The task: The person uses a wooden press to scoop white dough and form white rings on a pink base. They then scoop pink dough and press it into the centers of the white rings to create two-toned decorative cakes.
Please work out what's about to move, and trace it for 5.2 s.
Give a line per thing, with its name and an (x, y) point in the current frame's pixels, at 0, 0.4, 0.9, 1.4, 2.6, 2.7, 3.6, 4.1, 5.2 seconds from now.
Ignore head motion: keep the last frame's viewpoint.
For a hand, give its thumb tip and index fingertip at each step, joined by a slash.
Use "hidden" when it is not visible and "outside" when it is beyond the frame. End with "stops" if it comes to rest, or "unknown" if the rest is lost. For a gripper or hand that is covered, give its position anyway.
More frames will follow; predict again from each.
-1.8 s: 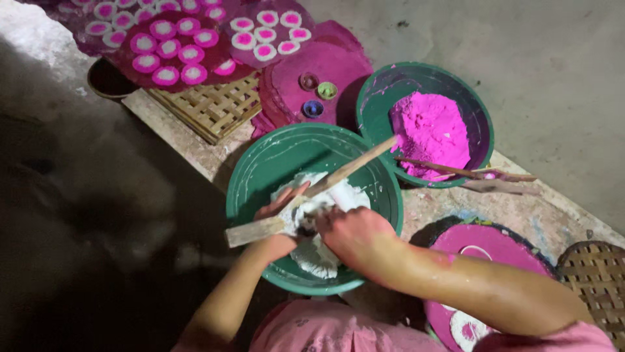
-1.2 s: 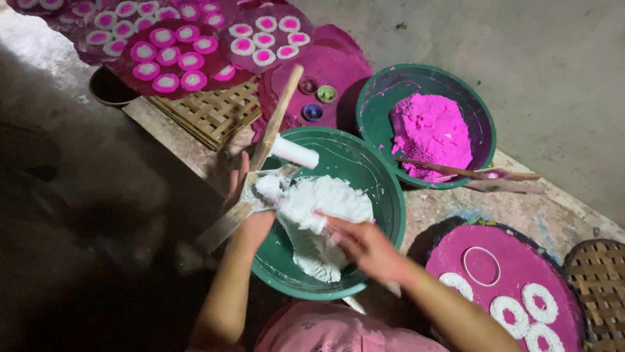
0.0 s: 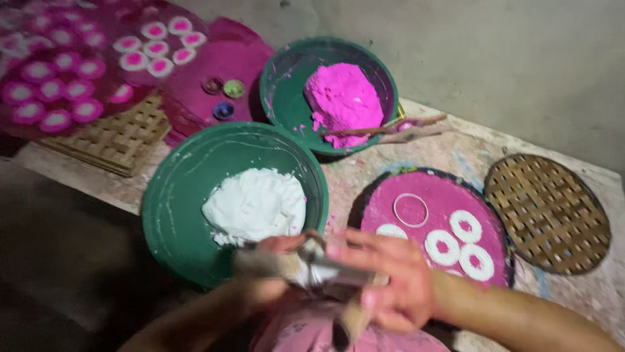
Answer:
wooden dough press with white plunger and brass nozzle: (312, 269) (312, 254) (469, 254) (525, 288) (450, 241) (440, 234) (418, 217) (460, 234) (562, 282)
thin white ring mold: (411, 210) (411, 210) (411, 210) (411, 210) (411, 210) (411, 210) (411, 210) (411, 210) (422, 222)
left hand: (318, 292)/(326, 264) (306, 273)/(318, 227) (386, 208)/(373, 182) (375, 243)/(362, 217) (393, 181)/(404, 174) (380, 177)/(391, 171) (368, 161)/(375, 166) (400, 192)/(414, 189) (427, 225)/(421, 186)
right hand: (368, 299)/(357, 291) (346, 283)/(341, 203) (458, 323)/(451, 273) (495, 339)/(500, 294) (488, 257)/(462, 287) (475, 244)/(459, 282) (437, 235)/(432, 252) (506, 258)/(496, 281) (610, 334)/(528, 308)

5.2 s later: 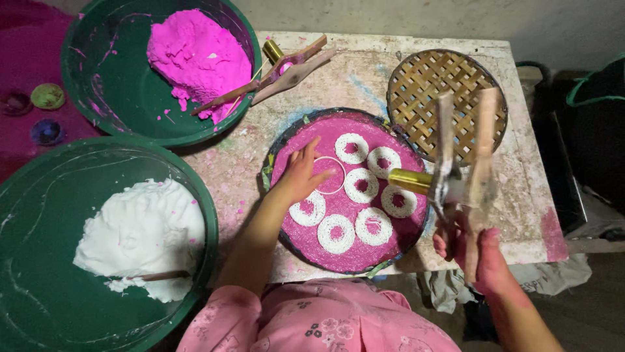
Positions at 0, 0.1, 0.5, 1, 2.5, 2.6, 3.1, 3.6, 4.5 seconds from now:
wooden dough press with white plunger and brass nozzle: (459, 191) (441, 184) (348, 161) (338, 158) (466, 188) (474, 196) (368, 235) (239, 348) (19, 301)
thin white ring mold: (327, 175) (326, 176) (326, 176) (326, 176) (315, 148) (312, 136) stops
left hand: (334, 175)/(316, 136) (334, 163)/(308, 125) (261, 112)/(283, 119) (268, 123)/(280, 134) (322, 168)/(300, 117) (318, 157)/(300, 104) (351, 280)/(388, 224) outside/(242, 321) (58, 306)/(55, 296)
right hand: (500, 231)/(439, 223) (479, 220)/(426, 221) (376, 166)/(390, 201) (358, 164)/(373, 178) (491, 223)/(447, 221) (498, 233)/(454, 227) (408, 284)/(411, 236) outside/(272, 334) (143, 271)/(128, 252)

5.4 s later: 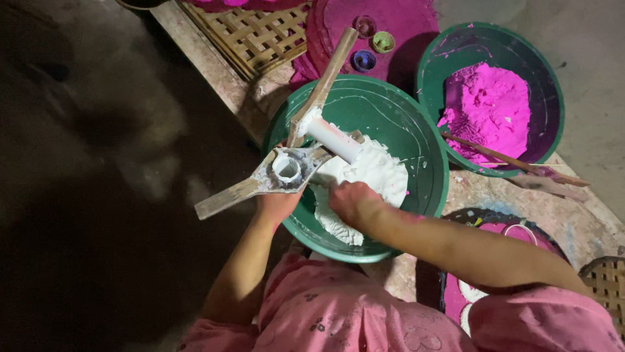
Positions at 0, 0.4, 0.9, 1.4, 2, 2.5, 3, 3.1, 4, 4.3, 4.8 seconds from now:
wooden dough press with white plunger and brass nozzle: (293, 159) (295, 158) (346, 182) (344, 177) (346, 177) (331, 168) (344, 182) (331, 167) (315, 125) (335, 134) (410, 255)
flat wooden spatula stick: (363, 221) (368, 224) (423, 187) (395, 181) (415, 192) (400, 197) (398, 194) (398, 194) (356, 197) (362, 227) (362, 227)
left hand: (308, 172)/(296, 148) (310, 171)/(294, 146) (350, 195)/(350, 156) (351, 185)/(346, 150) (355, 194)/(355, 163) (356, 184)/(356, 156) (353, 198)/(361, 165) (346, 182)/(350, 153) (328, 138)/(303, 94) (331, 163)/(337, 151) (402, 256)/(405, 234)
right hand: (344, 201)/(339, 186) (390, 241)/(373, 229) (436, 199)/(425, 189) (418, 199)/(413, 190) (454, 206)/(435, 188) (461, 233)/(439, 205) (396, 224)/(393, 215) (434, 223)/(419, 202) (368, 211)/(362, 193) (380, 209)/(373, 181) (512, 329)/(515, 305)

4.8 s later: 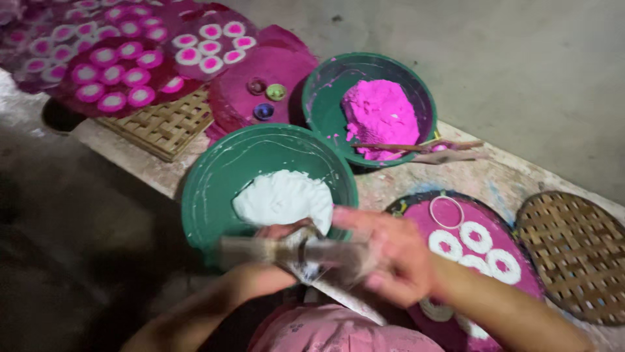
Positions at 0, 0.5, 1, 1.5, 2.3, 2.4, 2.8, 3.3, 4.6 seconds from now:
wooden dough press with white plunger and brass nozzle: (307, 254) (324, 263) (322, 238) (290, 253) (334, 175) (393, 157) (596, 278) (598, 307) (468, 263)
round tray with pink mat: (464, 264) (464, 264) (464, 264) (464, 264) (464, 264) (464, 264) (449, 272) (452, 269) (467, 267)
left hand: (322, 259)/(320, 239) (323, 259)/(327, 243) (291, 233)/(300, 185) (236, 230)/(244, 205) (359, 290)/(364, 278) (390, 294)/(397, 284) (400, 210)/(404, 196) (390, 262)/(379, 231) (415, 195)/(430, 191)
right hand: (373, 279)/(353, 258) (378, 301)/(374, 278) (352, 298)/(328, 243) (323, 306)/(324, 243) (359, 222)/(347, 205) (427, 236)/(401, 200) (584, 347)/(539, 282) outside/(545, 309) (508, 287)/(476, 312)

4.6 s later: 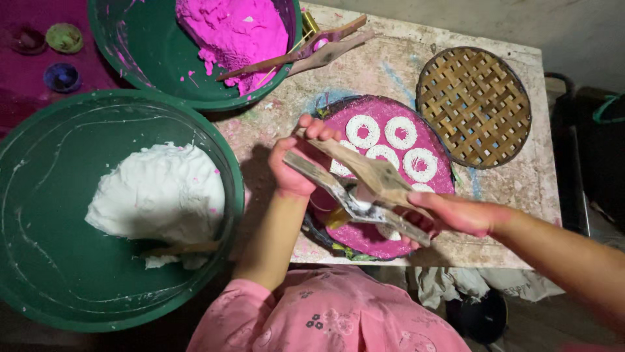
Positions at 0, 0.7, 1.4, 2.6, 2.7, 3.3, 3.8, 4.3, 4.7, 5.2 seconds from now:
wooden dough press with white plunger and brass nozzle: (369, 188) (351, 171) (357, 174) (522, 199) (515, 197) (379, 192) (333, 193) (338, 179) (336, 192) (525, 167)
thin white ring mold: (325, 195) (325, 195) (325, 195) (325, 195) (325, 195) (325, 195) (325, 195) (325, 195) (325, 195) (334, 214)
left hand: (288, 137)/(304, 123) (278, 132)/(287, 129) (284, 134)/(298, 131) (352, 245)/(323, 201) (328, 227)/(297, 198) (280, 158)/(306, 128) (229, 155)/(255, 163) (248, 141)/(265, 149) (253, 155)/(266, 163) (343, 219)/(307, 181)
right hand: (412, 194)/(392, 223) (380, 184)/(384, 198) (388, 184)/(393, 196) (551, 242)/(483, 212) (543, 237)/(475, 211) (410, 189)/(389, 214) (360, 188)/(372, 207) (362, 178)/(373, 182) (360, 188)/(368, 200) (532, 209)/(492, 201)

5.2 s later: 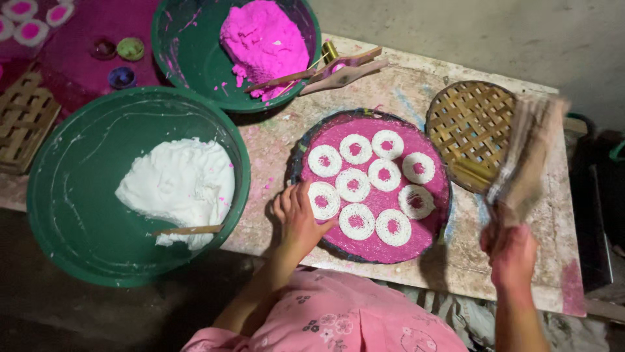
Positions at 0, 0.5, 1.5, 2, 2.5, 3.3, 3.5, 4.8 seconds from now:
wooden dough press with white plunger and brass nozzle: (513, 181) (503, 241) (490, 234) stops
pink-stained wooden dough press with brass nozzle: (339, 71) (339, 71) (340, 74) (422, 74) (353, 174) (352, 191) (384, 202) (376, 166)
thin white ring mold: (321, 200) (266, 219) (269, 213) stops
left hand: (338, 220)/(307, 178) (285, 229)/(248, 209) (278, 215)/(267, 194) (305, 165)/(300, 139) (269, 122)/(292, 135) (270, 132)/(293, 150) (311, 141)/(327, 161) (310, 107)/(325, 126)
right hand: (526, 227)/(489, 220) (487, 261)/(512, 276) (355, 69)/(358, 47) (440, 99)/(428, 115) (382, 180)/(383, 214) (380, 202)/(377, 230) (408, 216)/(407, 234) (395, 180)/(398, 187)

